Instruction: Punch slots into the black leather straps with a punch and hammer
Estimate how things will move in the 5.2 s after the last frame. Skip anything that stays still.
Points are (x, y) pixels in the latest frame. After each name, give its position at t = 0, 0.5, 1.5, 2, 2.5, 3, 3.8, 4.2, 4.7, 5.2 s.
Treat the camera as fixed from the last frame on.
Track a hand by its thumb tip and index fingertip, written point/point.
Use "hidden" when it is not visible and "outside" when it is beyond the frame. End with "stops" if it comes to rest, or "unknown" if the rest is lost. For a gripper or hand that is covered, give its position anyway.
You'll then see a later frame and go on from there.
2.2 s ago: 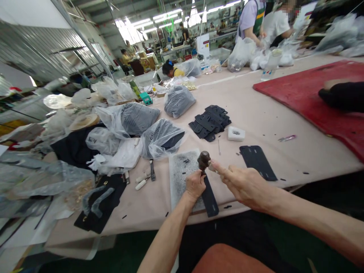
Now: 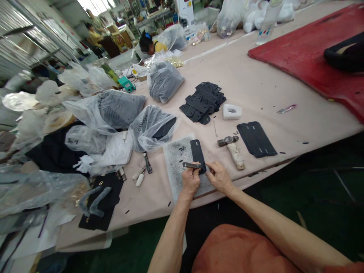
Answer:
hammer with white handle: (233, 149) (233, 149) (233, 149) (232, 149) (232, 146) (209, 161) (210, 162) (228, 150) (232, 152) (232, 152)
metal slot punch: (192, 165) (190, 167) (193, 164) (198, 164) (201, 161) (202, 166) (202, 164) (201, 162) (196, 162) (183, 164)
right hand: (208, 173)/(204, 164) (206, 171)/(203, 162) (207, 171)/(204, 162) (229, 158)/(233, 148) (230, 153)/(230, 149) (224, 172)/(204, 152) (228, 175)/(208, 155) (232, 158)/(228, 146) (207, 165)/(204, 161) (211, 170)/(209, 168)

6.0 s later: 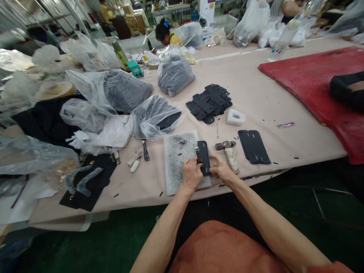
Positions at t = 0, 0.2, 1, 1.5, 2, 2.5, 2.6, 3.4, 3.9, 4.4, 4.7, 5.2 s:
metal slot punch: (198, 156) (198, 158) (197, 160) (197, 160) (197, 160) (197, 161) (197, 161) (189, 164) (192, 164) (191, 163) stops
black leather strap: (204, 158) (203, 158) (204, 157) (203, 158) (203, 158) (204, 158) (204, 158) (201, 151) hidden hidden hidden hidden
left hand: (198, 164)/(201, 165) (198, 164)/(200, 165) (198, 165)/(201, 164) (198, 165)/(201, 164) (198, 165)/(201, 164) (198, 165)/(201, 164) (198, 165)/(201, 164) (192, 166)/(196, 162) (193, 166)/(197, 162) (195, 163)/(196, 159) stops
right hand: (210, 171)/(209, 158) (210, 171)/(209, 159) (211, 172)/(205, 168) (210, 169)/(208, 170) (210, 170)/(209, 173) (247, 186)/(240, 187) (252, 186)/(244, 186) (205, 151)/(207, 156) (217, 116)/(214, 116) (272, 172)/(272, 173) (287, 187)/(282, 182) (257, 152)/(259, 149)

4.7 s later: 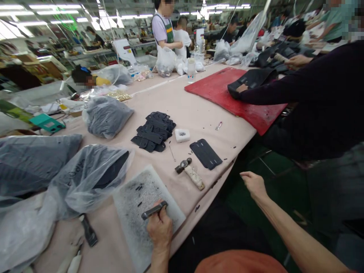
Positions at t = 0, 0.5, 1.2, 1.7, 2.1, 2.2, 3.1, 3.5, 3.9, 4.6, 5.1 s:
metal slot punch: (154, 210) (154, 211) (156, 210) (156, 210) (139, 215) (143, 207) (151, 203) (154, 199) (157, 197) (163, 195) (162, 193)
black leather strap: hidden (202, 156) (201, 156) (191, 170) (177, 213) (177, 213) (176, 217) (177, 217) (176, 217) (178, 220) (178, 220)
left hand: (162, 207)/(161, 201) (160, 208)/(160, 202) (161, 209)/(161, 203) (160, 210)/(162, 204) (150, 209)/(153, 203) (153, 205)/(156, 200) (160, 201)/(162, 196) (162, 200)/(164, 195) (161, 200)/(163, 195) (163, 200)/(165, 198) (163, 201)/(165, 199)
right hand: (242, 177)/(238, 174) (210, 161)/(211, 156) (203, 161)/(207, 155) (193, 173)/(192, 162) (182, 213)/(173, 197) (182, 214)/(174, 195) (179, 218)/(172, 200) (179, 217)/(173, 200) (179, 219)/(173, 202) (192, 186)/(191, 175) (188, 182)/(187, 168)

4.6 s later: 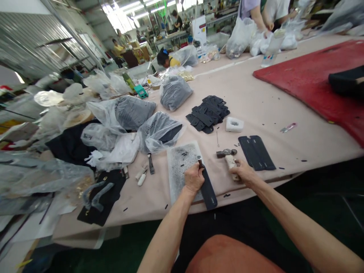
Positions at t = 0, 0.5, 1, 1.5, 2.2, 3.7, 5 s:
hammer with white handle: (230, 161) (227, 157) (204, 152) (201, 155) (268, 103) (235, 163) (235, 163)
metal slot punch: (201, 165) (200, 163) (201, 162) (201, 163) (202, 162) (186, 164) (189, 167)
left hand: (200, 169)/(202, 168) (200, 169)/(202, 168) (199, 169)/(202, 168) (200, 169)/(202, 168) (200, 169)/(202, 168) (192, 167)/(193, 169) (198, 171)/(200, 171)
right hand: (230, 171)/(231, 162) (229, 164)/(230, 153) (223, 164)/(212, 145) (222, 163)/(210, 144) (233, 152)/(244, 108) (207, 180)/(210, 182) (210, 175)/(209, 172)

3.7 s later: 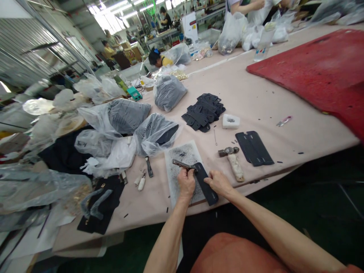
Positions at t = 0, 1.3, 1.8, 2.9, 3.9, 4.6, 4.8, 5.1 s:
metal slot punch: (184, 165) (187, 168) (184, 168) (178, 166) (180, 154) (184, 165) (186, 166) (189, 167)
black leather strap: (205, 184) (206, 189) (204, 188) (196, 183) (196, 183) (195, 161) stops
left hand: (191, 168)/(192, 170) (196, 172)/(199, 171) (194, 170)/(195, 168) (188, 165)/(188, 165) (188, 153)/(188, 153) (194, 167)/(195, 165) (195, 169)/(197, 167) (196, 170)/(199, 168)
right hand: (207, 179)/(210, 181) (209, 175)/(208, 171) (205, 173)/(201, 165) (267, 197)/(267, 200) (205, 168)/(205, 166) (201, 177)/(201, 164) (203, 177)/(201, 166) (204, 176)/(202, 168)

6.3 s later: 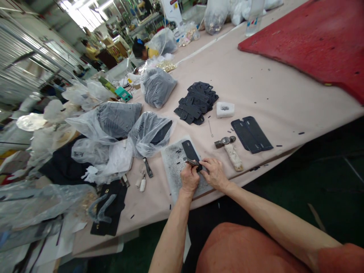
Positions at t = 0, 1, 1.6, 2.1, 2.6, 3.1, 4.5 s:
hammer with white handle: (230, 151) (228, 148) (193, 163) (184, 137) (219, 152) (228, 150) (228, 150)
metal slot punch: (192, 162) (196, 161) (197, 164) (196, 163) (197, 163) (194, 165) (172, 174)
black leather strap: (192, 155) (191, 156) (191, 156) (191, 156) (191, 156) (191, 156) (191, 167)
left hand: (195, 166)/(197, 163) (195, 168)/(197, 164) (195, 167)/(197, 165) (195, 167)/(197, 165) (195, 168)/(197, 166) (196, 168)/(199, 165) (180, 173)/(181, 175)
right hand: (202, 171)/(199, 164) (226, 156)/(229, 154) (206, 173)/(192, 154) (204, 159)/(187, 128) (227, 161)/(220, 147) (207, 162)/(205, 162) (202, 182)/(198, 172)

